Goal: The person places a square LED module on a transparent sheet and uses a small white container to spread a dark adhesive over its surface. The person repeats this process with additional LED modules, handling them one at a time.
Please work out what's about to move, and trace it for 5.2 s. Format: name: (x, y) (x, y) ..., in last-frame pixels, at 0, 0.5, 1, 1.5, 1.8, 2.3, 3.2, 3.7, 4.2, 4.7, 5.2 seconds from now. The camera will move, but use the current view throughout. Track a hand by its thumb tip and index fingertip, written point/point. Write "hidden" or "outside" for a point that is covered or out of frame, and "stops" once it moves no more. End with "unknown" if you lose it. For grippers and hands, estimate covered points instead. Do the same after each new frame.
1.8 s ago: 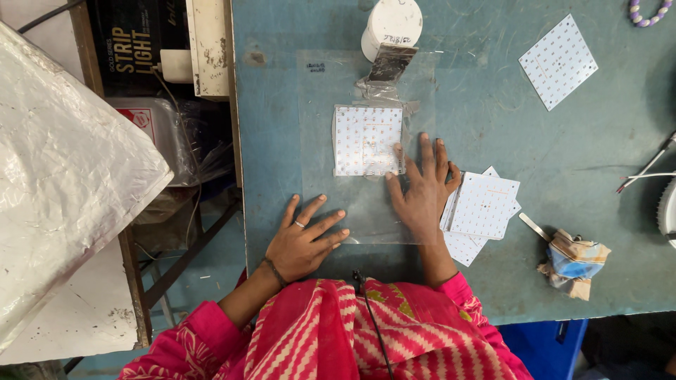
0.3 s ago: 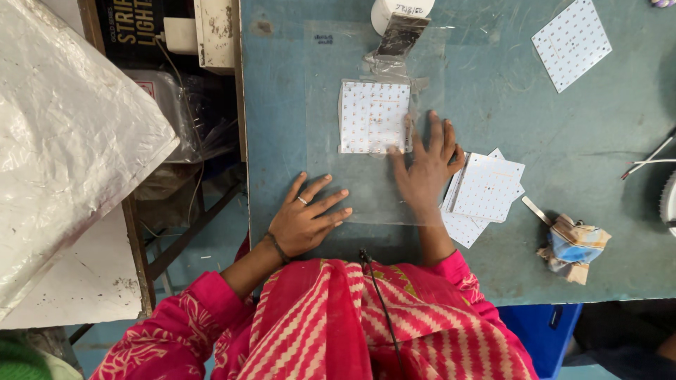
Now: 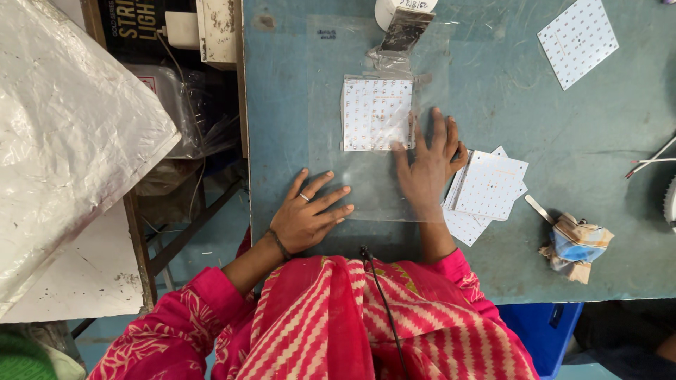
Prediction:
right hand: (395, 146)/(410, 118) (391, 150)/(407, 124) (391, 151)/(407, 119) (389, 153)/(404, 123) (386, 150)/(396, 119) (394, 151)/(407, 117) stops

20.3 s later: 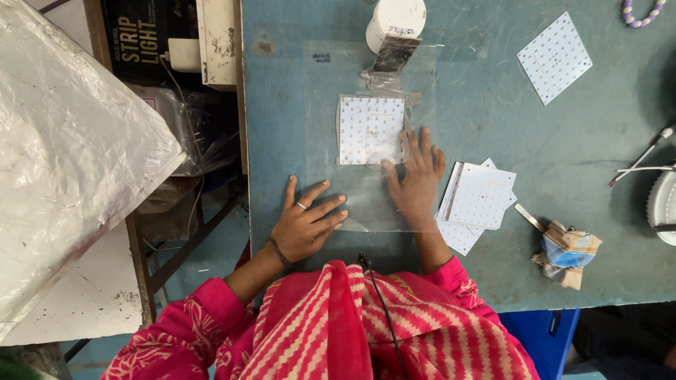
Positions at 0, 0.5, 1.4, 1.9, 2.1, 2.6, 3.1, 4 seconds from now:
right hand: (385, 162)/(404, 133) (385, 160)/(404, 133) (386, 159)/(405, 133) (387, 160)/(408, 133) (387, 160)/(407, 132) (389, 162)/(412, 132) (404, 197)/(414, 171) (382, 179)/(392, 150)

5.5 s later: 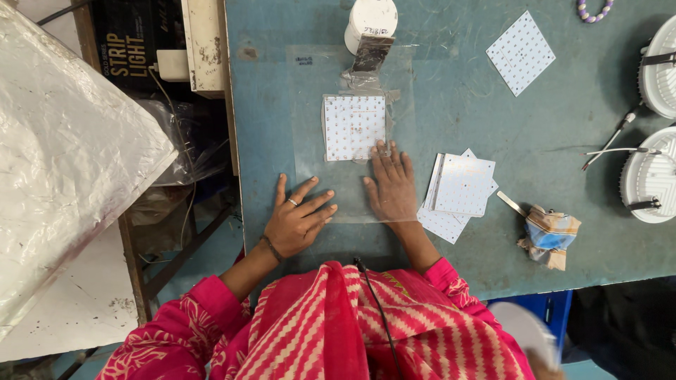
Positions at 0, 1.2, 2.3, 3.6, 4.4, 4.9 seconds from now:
dark metal scraper blade: (372, 54) (372, 54) (367, 51) (335, 73) (351, 105) (332, 53)
left hand: (328, 220)/(334, 211) (336, 211)/(347, 183) (350, 196)/(356, 173) (350, 192)/(357, 169) stops
right hand: (366, 179)/(376, 147) (397, 205)/(387, 185) (379, 56)/(374, 39) (355, 71)/(338, 68) (378, 112)/(360, 105) (360, 48)/(342, 40)

